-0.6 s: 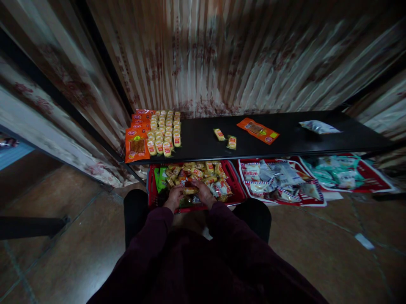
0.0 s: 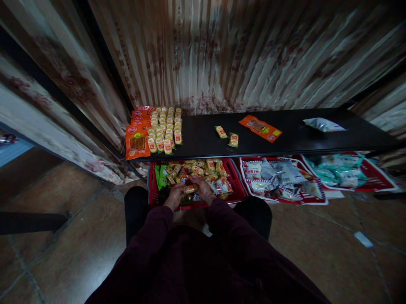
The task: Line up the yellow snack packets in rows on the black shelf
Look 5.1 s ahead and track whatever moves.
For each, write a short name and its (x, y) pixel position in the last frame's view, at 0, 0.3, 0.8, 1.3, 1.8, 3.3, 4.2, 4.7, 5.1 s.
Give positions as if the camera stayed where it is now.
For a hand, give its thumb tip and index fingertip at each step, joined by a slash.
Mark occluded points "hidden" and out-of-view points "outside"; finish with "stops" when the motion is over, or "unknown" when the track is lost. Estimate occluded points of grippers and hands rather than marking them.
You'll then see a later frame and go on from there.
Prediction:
yellow snack packet with red label: (190, 189) (189, 189) (191, 188) (190, 186) (187, 185) (185, 184) stops
left hand: (185, 190)/(184, 185) (186, 190)/(185, 185) (188, 193)/(187, 186) (187, 194)/(187, 185) (187, 192)/(186, 184) (181, 177)/(178, 176) (185, 184)/(183, 181) stops
right hand: (193, 178)/(193, 177) (194, 179)/(194, 177) (193, 175)/(194, 176) (192, 172)/(191, 173) (192, 176)/(191, 176) (189, 184)/(186, 182) (189, 185)/(186, 180) (191, 184)/(188, 179) unknown

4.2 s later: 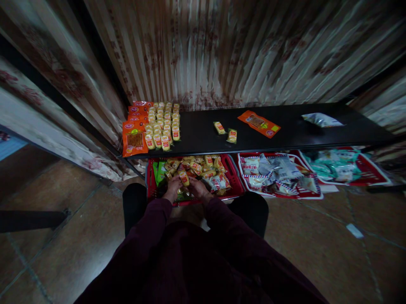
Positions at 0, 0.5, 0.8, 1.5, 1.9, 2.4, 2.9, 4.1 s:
yellow snack packet with red label: (184, 178) (185, 177) (184, 178) (180, 177) (180, 175) (180, 174) (184, 173) (185, 160)
left hand: (183, 181)/(182, 177) (185, 181)/(182, 176) (185, 182)/(183, 177) (182, 181)/(180, 176) (182, 179)/(180, 174) (180, 176)/(180, 172) (185, 180)/(182, 172) (183, 168)/(184, 162)

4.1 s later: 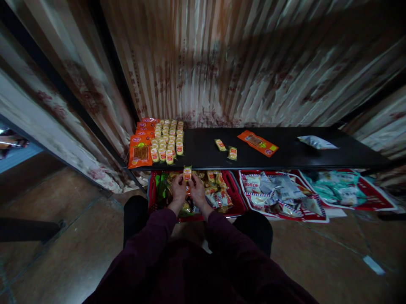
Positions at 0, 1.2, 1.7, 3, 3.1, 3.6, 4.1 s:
yellow snack packet with red label: (187, 174) (182, 153) stops
left hand: (185, 182)/(186, 176) (181, 162)/(182, 157) stops
right hand: (190, 180)/(189, 173) (185, 158)/(186, 152) stops

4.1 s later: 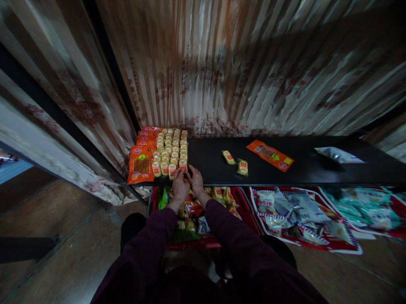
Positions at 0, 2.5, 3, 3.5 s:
left hand: (183, 179)/(186, 172) (182, 217)/(180, 213) (185, 212)/(183, 208) (182, 208)/(181, 206)
right hand: (187, 172)/(188, 166) (189, 215)/(189, 212) (195, 210)/(191, 208) (193, 214)/(191, 210)

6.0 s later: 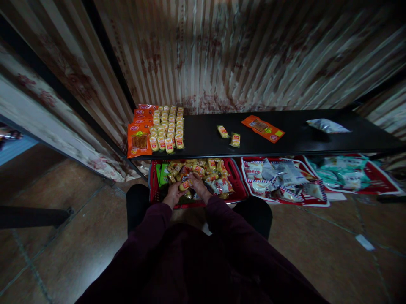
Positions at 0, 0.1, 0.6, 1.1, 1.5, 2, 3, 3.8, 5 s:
yellow snack packet with red label: (185, 185) (185, 184) (185, 180) (188, 179) (188, 180) (189, 177) (192, 168) stops
left hand: (182, 182)/(182, 182) (181, 182)/(181, 182) (182, 181)/(181, 180) (186, 181)/(183, 180) (187, 181)/(185, 179) (186, 180)/(186, 177) (191, 173)/(191, 170) (189, 172)/(189, 169) (187, 171)/(188, 168)

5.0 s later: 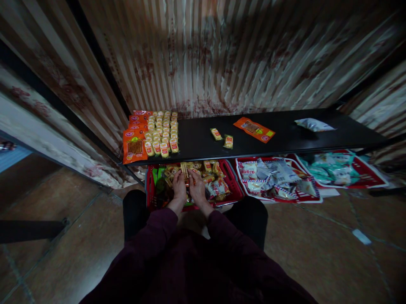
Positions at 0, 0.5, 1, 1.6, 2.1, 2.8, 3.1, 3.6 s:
yellow snack packet with red label: (185, 171) (186, 170) (184, 165) (176, 150) stops
left hand: (183, 174)/(184, 171) (185, 178)/(186, 171) (182, 175)/(182, 167) (175, 162)/(175, 153) stops
right hand: (190, 176)/(186, 171) (188, 174)/(186, 170) (185, 170)/(185, 165) (179, 155)/(180, 151) stops

